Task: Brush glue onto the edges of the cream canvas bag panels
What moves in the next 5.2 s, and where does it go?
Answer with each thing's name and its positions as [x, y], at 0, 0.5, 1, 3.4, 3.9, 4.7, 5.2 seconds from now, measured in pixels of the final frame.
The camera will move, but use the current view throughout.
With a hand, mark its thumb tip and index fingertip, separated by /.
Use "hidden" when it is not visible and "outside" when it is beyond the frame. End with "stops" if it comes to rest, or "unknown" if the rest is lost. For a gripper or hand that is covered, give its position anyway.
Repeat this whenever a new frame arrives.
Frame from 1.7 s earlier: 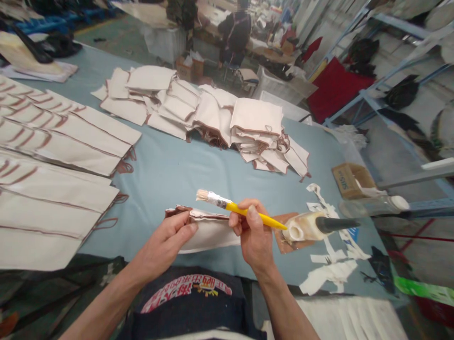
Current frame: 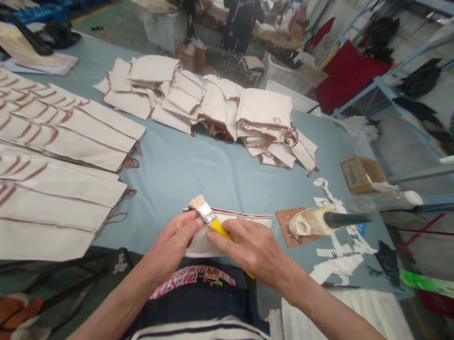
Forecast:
yellow-handled glue brush: [219, 229] [225, 227] [259, 233] [316, 228] [317, 238] [318, 250] [304, 218]
cream canvas bag with brown trim: [211, 234] [205, 229] [202, 217] [216, 207] [220, 211] [224, 206] [228, 202]
left hand: [211, 221]/[217, 224] [210, 224]/[204, 241] [199, 219]/[198, 235] [223, 215]/[220, 209] [226, 216]/[223, 211] unknown
right hand: [222, 236]/[211, 235] [231, 235]/[228, 242] [253, 232]/[246, 227] [312, 222]/[307, 228] [313, 233]/[309, 232] [325, 245]/[322, 245] [316, 211]/[306, 217]

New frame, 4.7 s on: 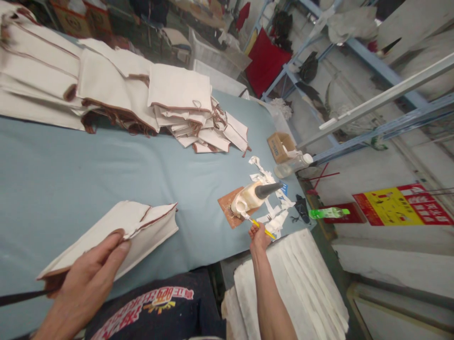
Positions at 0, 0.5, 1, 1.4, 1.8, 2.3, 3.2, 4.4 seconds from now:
yellow-handled glue brush: [256, 225] [216, 215] [138, 247] [145, 249] [134, 260] [148, 238] [132, 245] [22, 312]
cream canvas bag with brown trim: [117, 233] [111, 230] [84, 248] [77, 249] [80, 252] [88, 248] hidden [64, 314]
right hand: [260, 219]/[258, 219] [223, 204]/[220, 211] [137, 228]/[144, 244] [145, 225]/[149, 242] [131, 230]/[142, 255] [140, 217]/[154, 241] [122, 244]/[124, 252] outside/[9, 319]

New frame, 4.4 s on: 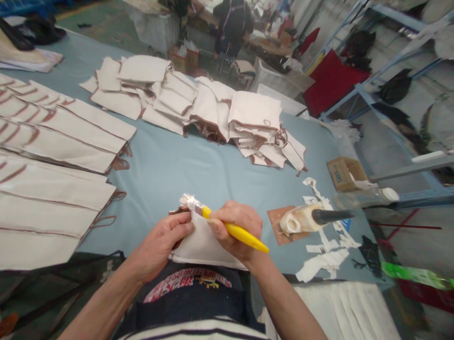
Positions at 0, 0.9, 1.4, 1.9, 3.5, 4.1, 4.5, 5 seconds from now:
yellow-handled glue brush: [221, 223] [246, 210] [217, 189] [229, 198] hidden [252, 222] [233, 225] [234, 191]
cream canvas bag with brown trim: [206, 241] [200, 226] [194, 225] [208, 226] [192, 217] [187, 211] [187, 209] [192, 214]
left hand: [201, 225]/[207, 222] [192, 222]/[193, 234] [189, 259]/[201, 272] [201, 227]/[203, 232] [192, 226]/[185, 242] [183, 230]/[193, 238] [183, 231]/[194, 237] [195, 242]/[200, 252]
right hand: [217, 219]/[213, 225] [236, 208]/[226, 203] [206, 199]/[202, 194] [214, 207]/[214, 210] unknown

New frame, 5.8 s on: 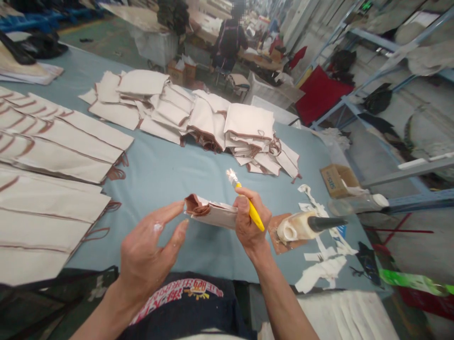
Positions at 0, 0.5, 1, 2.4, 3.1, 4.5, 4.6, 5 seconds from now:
yellow-handled glue brush: [245, 199] [239, 202] [258, 227] [241, 261] [268, 255] [250, 232] [244, 239] [249, 237]
cream canvas bag with brown trim: [213, 213] [212, 241] [200, 235] [196, 272] [204, 257] [200, 231] [200, 231] [201, 226]
left hand: [186, 223]/[190, 208] [213, 237]/[205, 246] [194, 224]/[193, 228] [193, 254]/[196, 255] [189, 256]/[186, 278] [206, 247]/[207, 263] [206, 245]/[205, 263] [209, 241]/[214, 253]
right hand: [242, 197]/[234, 192] [235, 202]/[229, 196] [267, 218]/[246, 226] [235, 257]/[223, 263] [272, 247]/[252, 250] [250, 217]/[245, 234] [247, 219]/[242, 237] [253, 216]/[246, 239]

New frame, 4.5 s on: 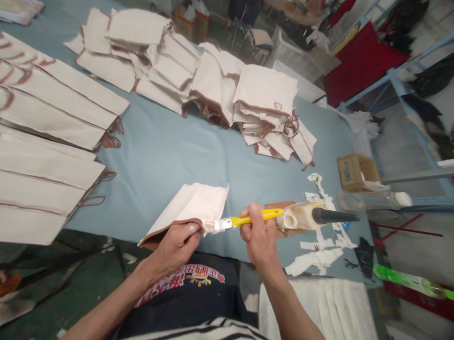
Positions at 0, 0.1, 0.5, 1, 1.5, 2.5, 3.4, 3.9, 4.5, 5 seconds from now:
yellow-handled glue brush: [245, 220] [238, 227] [243, 227] [249, 230] [250, 234] [233, 225] [181, 182] [164, 175] [228, 185] [237, 171]
cream canvas bag with brown trim: [190, 212] [190, 213] [190, 209] [190, 208] [191, 211] [167, 205] [140, 183] [143, 193] [189, 194] [200, 187]
left hand: [195, 229]/[195, 246] [195, 227]/[192, 245] [200, 223]/[203, 237] [202, 226]/[205, 241] [203, 232]/[208, 247] [134, 197]/[139, 196] [88, 176]/[98, 184] [48, 159]/[103, 175] [107, 182]/[118, 167] [152, 173]/[158, 174]
right hand: [248, 205]/[240, 221] [244, 206]/[236, 223] [250, 205]/[240, 228] [248, 218]/[237, 231] [244, 218]/[233, 235] [241, 211]/[231, 219] [161, 187]/[160, 177] [147, 181]/[145, 184] [201, 191]/[216, 187] [227, 162]/[229, 169]

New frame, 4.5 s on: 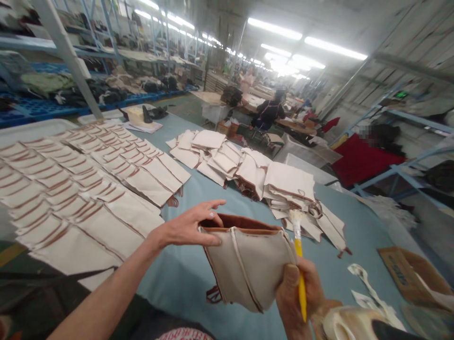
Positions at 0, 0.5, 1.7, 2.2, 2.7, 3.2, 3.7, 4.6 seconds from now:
yellow-handled glue brush: [300, 263] [287, 248] [232, 204] [241, 228] [248, 248] [251, 249] [251, 251] [252, 247]
cream canvas bag with brown trim: [247, 263] [244, 255] [165, 184] [167, 180] [169, 176] stops
left hand: [218, 242]/[220, 232] [222, 237]/[225, 238] [156, 167]/[155, 167] unknown
right hand: [286, 264]/[283, 261] [280, 239]/[276, 244] [222, 201]/[223, 203] unknown

